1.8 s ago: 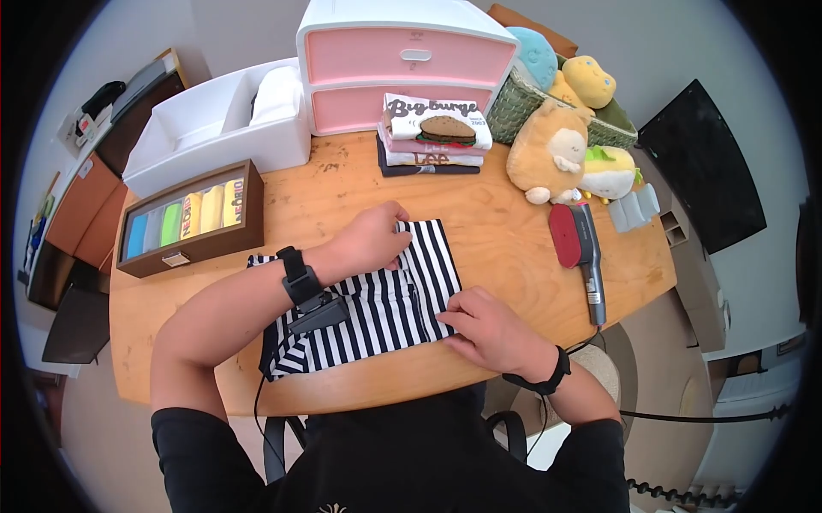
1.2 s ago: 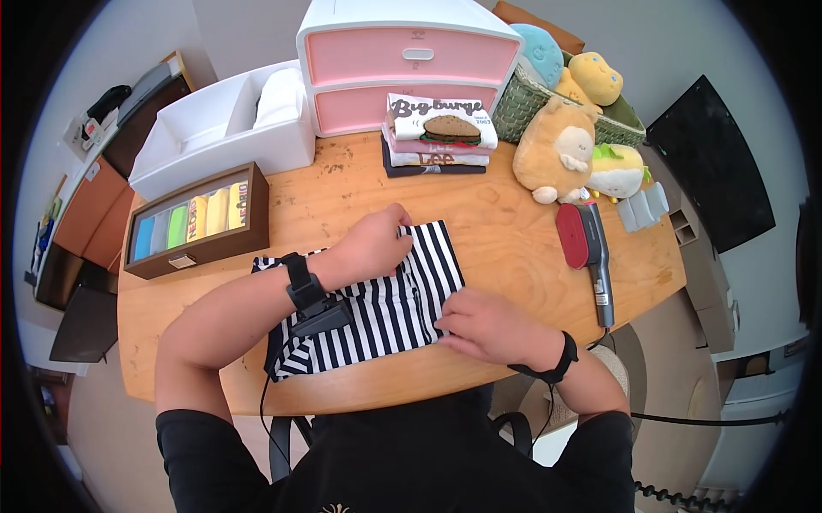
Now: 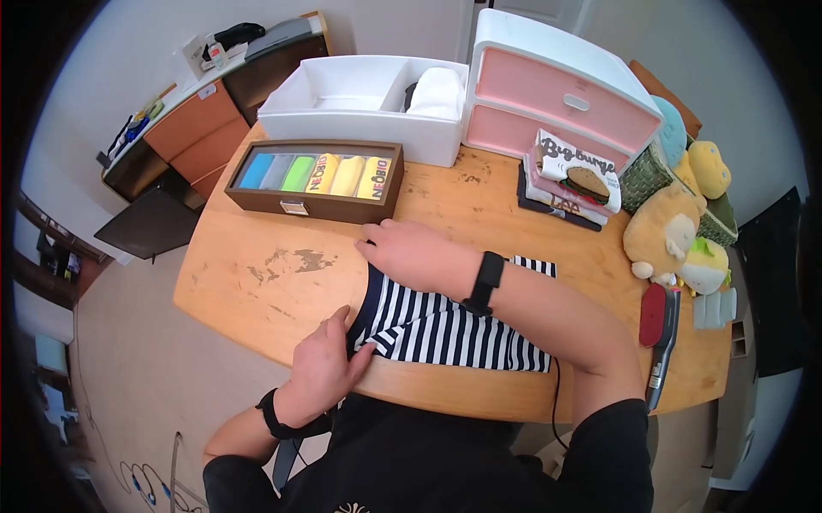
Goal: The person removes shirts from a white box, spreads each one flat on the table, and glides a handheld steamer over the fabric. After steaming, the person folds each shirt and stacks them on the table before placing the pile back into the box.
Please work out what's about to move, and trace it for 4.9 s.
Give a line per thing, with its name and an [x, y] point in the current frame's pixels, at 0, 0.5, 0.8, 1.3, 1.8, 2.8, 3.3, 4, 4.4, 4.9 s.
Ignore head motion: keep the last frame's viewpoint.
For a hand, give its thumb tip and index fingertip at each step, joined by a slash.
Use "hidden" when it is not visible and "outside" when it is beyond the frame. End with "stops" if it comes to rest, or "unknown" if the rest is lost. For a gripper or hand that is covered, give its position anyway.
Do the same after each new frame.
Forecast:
navy striped cartoon T-shirt: [443, 323] [489, 309] [499, 308] [499, 317] [517, 327] [518, 325] [533, 303] [535, 312] [538, 314] [540, 321]
left hand: [369, 348]/[345, 309] [441, 376]/[468, 350] [489, 371]/[508, 354] [474, 275]/[479, 251] [466, 325]/[480, 290] [437, 346]/[468, 324] [512, 248]/[506, 237] [487, 298]/[477, 304] [496, 281]/[490, 271] [522, 299]/[512, 268]
right hand: [385, 260]/[366, 245] [472, 247]/[463, 244] [512, 261]/[497, 257] [543, 339]/[557, 305] [561, 340]/[569, 324] [510, 398]/[518, 367] [579, 319]/[579, 310] [558, 349]/[558, 353] [573, 334]/[578, 338] [569, 323]/[581, 300]

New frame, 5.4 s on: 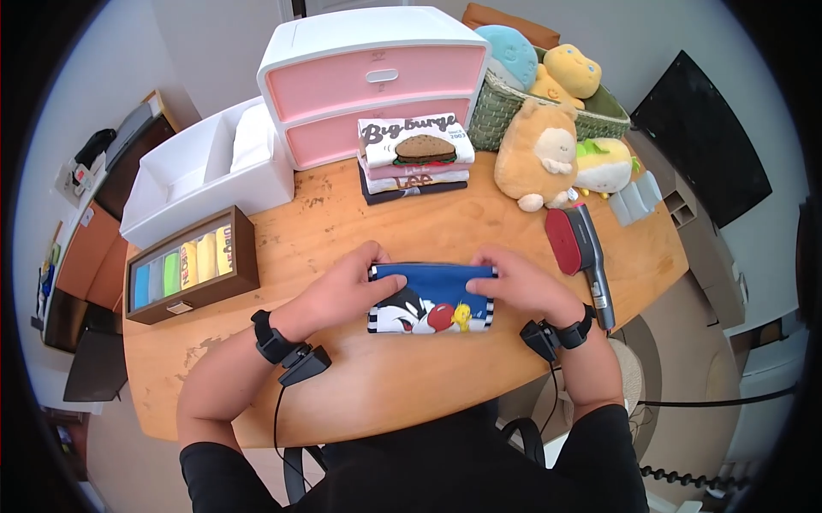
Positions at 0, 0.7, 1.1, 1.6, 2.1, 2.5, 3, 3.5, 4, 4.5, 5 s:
navy striped cartoon T-shirt: [432, 298] [417, 131] [411, 130] [409, 125] [410, 128] [411, 128] [405, 138] [397, 184] [351, 212] [412, 206] [416, 207]
stack of folded T-shirts: [415, 156] [415, 156] [415, 156] [415, 156] [415, 156] [413, 173] [405, 182] [394, 238] [341, 282] [399, 271] [402, 270]
left hand: [401, 279]/[387, 275] [373, 107]/[357, 112] [393, 134]/[370, 120] [404, 162]/[403, 128] [405, 153]/[400, 143] [366, 135]/[354, 139] [380, 135]/[379, 160] [362, 185]/[367, 206] [310, 219]/[338, 225] [275, 248]/[255, 223] [208, 250]/[188, 234]
right hand: [470, 284]/[475, 269] [445, 111]/[448, 111] [442, 113]/[448, 109] [412, 156]/[409, 125] [433, 126]/[433, 121] [447, 120]/[442, 136] [436, 136]/[433, 152] [431, 175]/[418, 191] [395, 199]/[379, 207] [450, 201]/[433, 205] [453, 205]/[438, 205]

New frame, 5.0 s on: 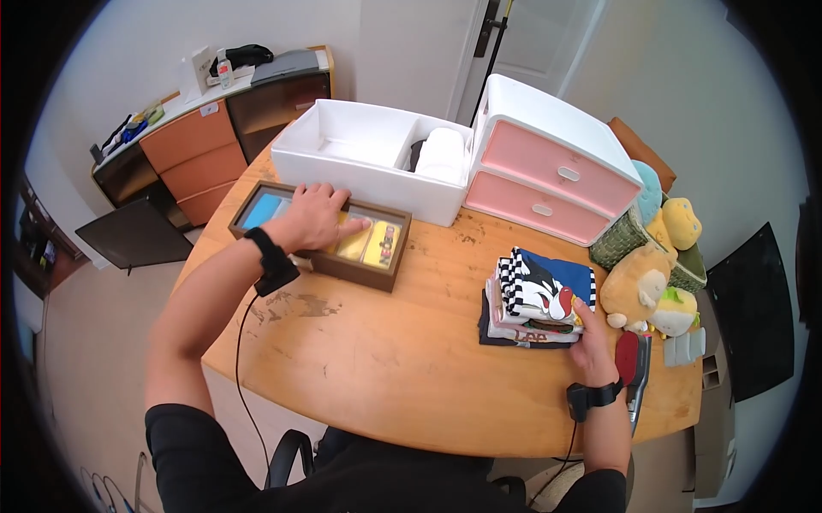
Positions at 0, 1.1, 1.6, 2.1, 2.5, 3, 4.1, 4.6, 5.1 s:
navy striped cartoon T-shirt: [547, 287] [547, 291] [550, 303] [553, 321] [547, 381] [529, 400] [556, 333] [556, 337] [486, 254]
stack of folded T-shirts: [530, 330] [528, 332] [537, 344] [543, 358] [558, 340] [548, 353] [542, 371] [538, 368] [480, 302]
brown sock box with clear lid: [322, 235] [315, 285] stops
white fabric storage box: [374, 158] [352, 185] stops
left hand: [364, 224]/[341, 196] [353, 224]/[351, 219] [509, 303]/[493, 280] [543, 326]/[538, 309] [512, 382]/[541, 284] [551, 364]/[545, 304] [540, 326]/[536, 303] [546, 296]/[527, 306] [450, 207]/[457, 233]
right hand: [576, 299]/[561, 293] [574, 303]/[559, 299] [579, 313]/[566, 309] [577, 338]/[577, 311] [555, 389]/[582, 330] [550, 397]/[575, 340] [600, 323]/[572, 328] [589, 336]/[578, 326] [542, 238]/[530, 225]

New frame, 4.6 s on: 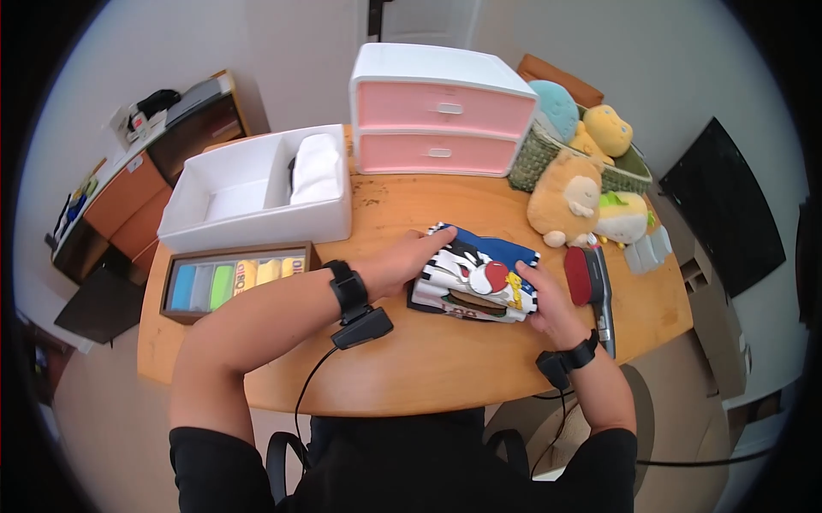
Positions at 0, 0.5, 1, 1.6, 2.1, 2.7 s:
navy striped cartoon T-shirt: [480, 269] [355, 202] [216, 161] [225, 190] [239, 190] [228, 190]
stack of folded T-shirts: [470, 305] [357, 248] [220, 193] [227, 217] [239, 214] [228, 216]
left hand: [453, 230]/[444, 248] [306, 171]/[329, 194] [194, 150]/[201, 162] [213, 175]/[207, 174] [236, 194]/[226, 181] [155, 236]/[139, 218]
right hand: [519, 260]/[507, 254] [409, 170]/[400, 164] [236, 139]/[240, 151] [237, 169]/[226, 140] [259, 204]/[255, 191] [435, 314]/[432, 288]

